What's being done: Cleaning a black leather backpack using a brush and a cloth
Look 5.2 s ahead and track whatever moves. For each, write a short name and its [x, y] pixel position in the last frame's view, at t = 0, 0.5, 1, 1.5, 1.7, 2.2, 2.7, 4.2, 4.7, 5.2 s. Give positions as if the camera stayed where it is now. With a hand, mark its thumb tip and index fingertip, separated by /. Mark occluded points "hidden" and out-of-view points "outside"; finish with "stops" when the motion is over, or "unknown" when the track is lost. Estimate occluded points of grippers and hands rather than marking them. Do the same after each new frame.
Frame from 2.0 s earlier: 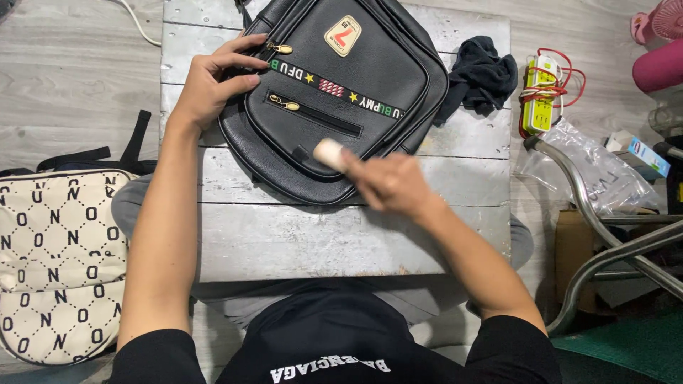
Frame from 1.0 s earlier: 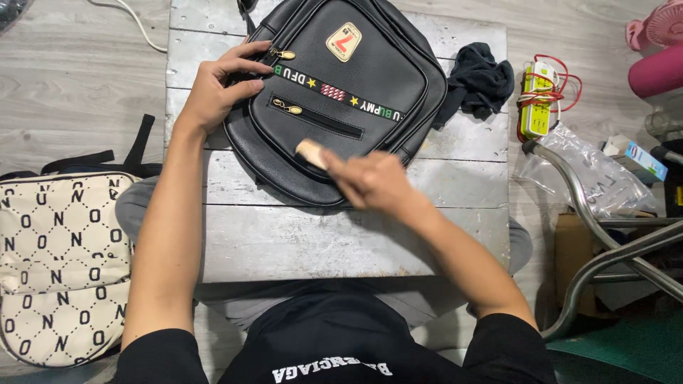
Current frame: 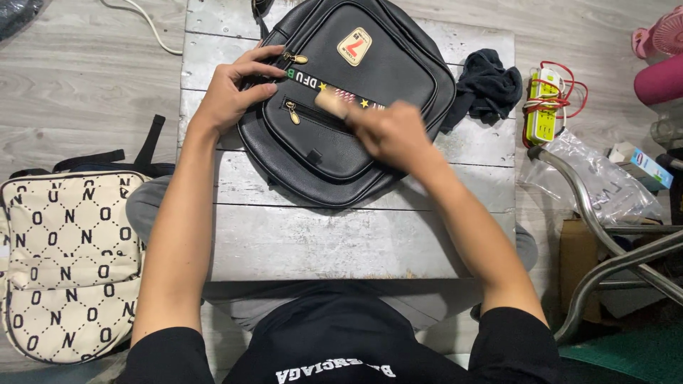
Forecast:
wooden brush: [350, 112] [385, 55] [345, 66] [331, 73] [349, 49] [327, 76] [297, 98] [310, 120] [307, 137] [344, 128]
left hand: [276, 93]/[282, 78] [278, 96]/[284, 82] [276, 95]/[283, 77] [275, 97]/[277, 48] [277, 97]/[278, 48] [257, 98]/[282, 52] [252, 58]/[271, 40] [249, 57]/[265, 38] [255, 60]/[265, 39] [280, 91]/[264, 37]
right hand: [362, 121]/[346, 113] [390, 61]/[389, 28] [356, 84]/[338, 63] [338, 83]/[324, 59] [354, 59]/[346, 46] [334, 87]/[321, 68] [303, 107]/[288, 77] [317, 127]/[299, 115] [320, 148]/[297, 118] [350, 137]/[338, 110]

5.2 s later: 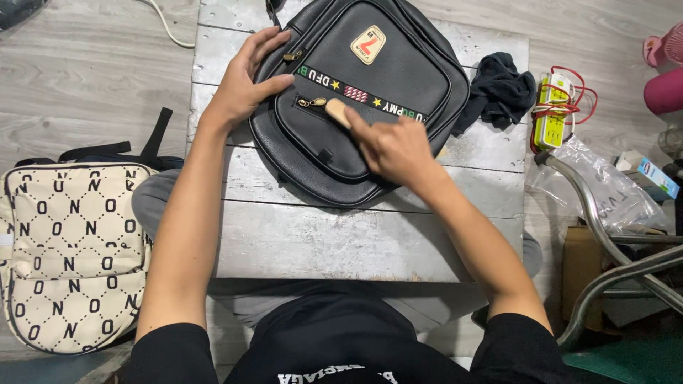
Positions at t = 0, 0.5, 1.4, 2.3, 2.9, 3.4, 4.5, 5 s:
wooden brush: [354, 125] [360, 145] [364, 169] [331, 104] [315, 106] [405, 126] [436, 194] [436, 194]
dark cloth: [498, 92] [498, 92] [498, 92] [498, 92] [498, 92] [498, 92] [494, 86] [438, 84]
left hand: [292, 85]/[278, 29] [291, 84]/[281, 28] [292, 84]/[280, 27] [284, 72]/[284, 29] [276, 69]/[283, 28] [277, 70]/[285, 29] [301, 91]/[288, 29] [298, 101]/[295, 34]
right hand: [360, 134]/[349, 106] [363, 152]/[355, 127] [367, 180]/[354, 154] [337, 112]/[325, 89] [319, 113]/[305, 89] [412, 137]/[413, 99] [477, 121]/[486, 65] [443, 92]/[446, 72]

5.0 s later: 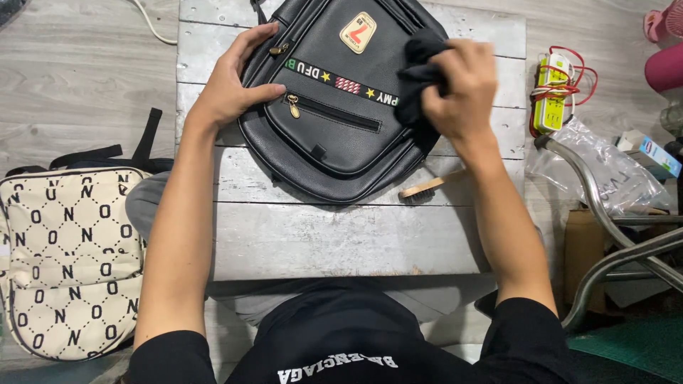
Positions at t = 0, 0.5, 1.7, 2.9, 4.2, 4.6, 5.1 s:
dark cloth: [423, 75] [423, 61] [377, 54] [353, 24] [343, 154] [343, 130] [342, 40]
left hand: [282, 98]/[275, 29] [279, 92]/[288, 48] [281, 94]/[290, 51] [267, 76]/[280, 40] stops
right hand: [430, 82]/[433, 61] [428, 77]/[435, 54] [393, 52]/[380, 32] [367, 24]/[355, 2] [363, 155]/[347, 150] [366, 148]/[346, 130] [351, 38]/[346, 17]

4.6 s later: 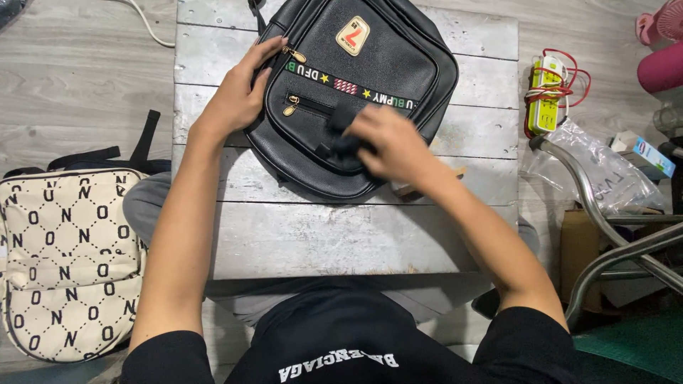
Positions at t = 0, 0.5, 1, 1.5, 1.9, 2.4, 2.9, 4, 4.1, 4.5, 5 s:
black leather backpack: [348, 91] [348, 89] [346, 88] [349, 87] [350, 88] [353, 87] [349, 86] [321, 76] [323, 73] [323, 66] [198, 17]
wooden brush: [414, 189] [414, 189] [414, 189] [414, 189] [430, 185] [443, 131] [451, 97] [482, 92] [485, 90] [489, 87] [499, 81]
dark cloth: [346, 131] [344, 41] [378, 53] [470, 71] [490, 82] stops
left hand: [266, 76]/[281, 40] [267, 78]/[283, 41] [265, 76]/[278, 41] [267, 77]/[280, 41] [268, 67]/[279, 40] [293, 93]/[280, 41] [281, 90]/[279, 37] [318, 176]/[345, 151] [324, 167]/[346, 169] [321, 153]/[339, 150] [168, 27]/[197, 20]
right hand: [369, 149]/[349, 131] [354, 40]/[349, 19] [394, 59]/[390, 35] [470, 84]/[472, 58] [429, 218]/[429, 174] [450, 144]/[456, 135] [449, 108]/[444, 100] [461, 101]/[454, 93] [465, 99]/[456, 90] [465, 98]/[459, 89] [474, 98]/[467, 88]

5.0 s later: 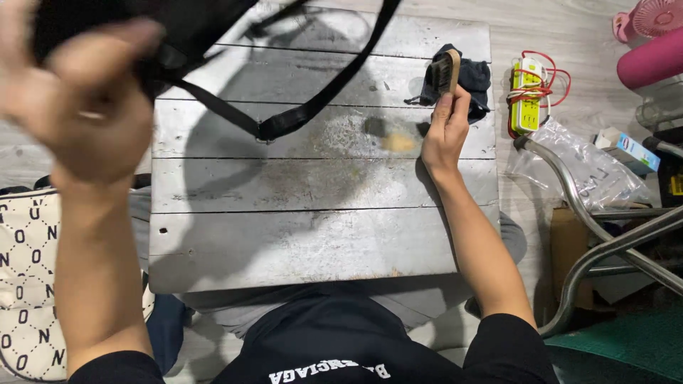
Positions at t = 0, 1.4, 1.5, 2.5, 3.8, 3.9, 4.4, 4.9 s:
black leather backpack: [149, 32] [288, 105] [289, 107] [299, 107] [305, 114] stops
wooden brush: [448, 81] [446, 81] [445, 81] [422, 104] [260, 67] [259, 63] [268, 66] [278, 80]
left hand: [122, 43]/[146, 35] [317, 201]/[305, 163] [312, 182]/[299, 165] [202, 77]/[199, 65] [191, 66]/[198, 61] [190, 63]/[199, 59] [189, 64]/[200, 59] [186, 61]/[199, 54]
right hand: [446, 97]/[440, 87] [444, 96]/[435, 86] [444, 96]/[435, 87] [429, 103]/[419, 100] [253, 66]/[273, 58] [254, 65]/[274, 57] [259, 65]/[289, 61] [270, 87]/[259, 67]

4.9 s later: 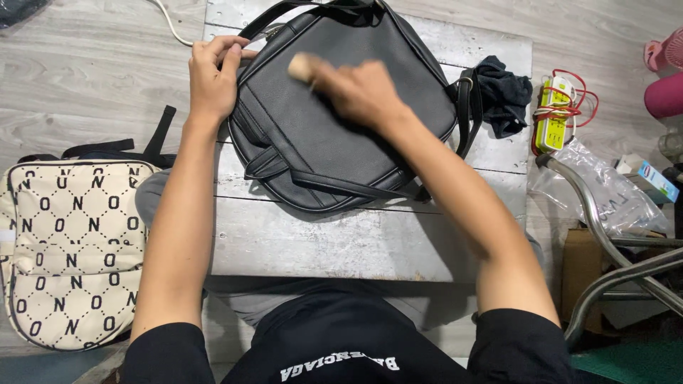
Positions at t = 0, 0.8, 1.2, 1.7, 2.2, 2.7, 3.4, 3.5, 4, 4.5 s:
wooden brush: [318, 76] [316, 85] [323, 75] [382, 34] [346, 90] [329, 147] [422, 93] [376, 143] [348, 200] [428, 126]
left hand: [234, 48]/[247, 42] [263, 63]/[255, 50] [261, 65]/[255, 51] [261, 65]/[254, 51] [262, 63]/[256, 49] [263, 63]/[256, 50] [264, 64]/[258, 51] [263, 64]/[258, 50] [263, 66]/[258, 52] [269, 73]/[260, 57]
right hand: [312, 81]/[305, 61] [317, 96]/[303, 67] [326, 86]/[312, 56] [383, 32]/[384, 7] [352, 100]/[338, 73] [336, 155]/[319, 141] [421, 95]/[427, 77] [377, 148]/[369, 121] [355, 215]/[340, 195] [434, 138]/[424, 117]

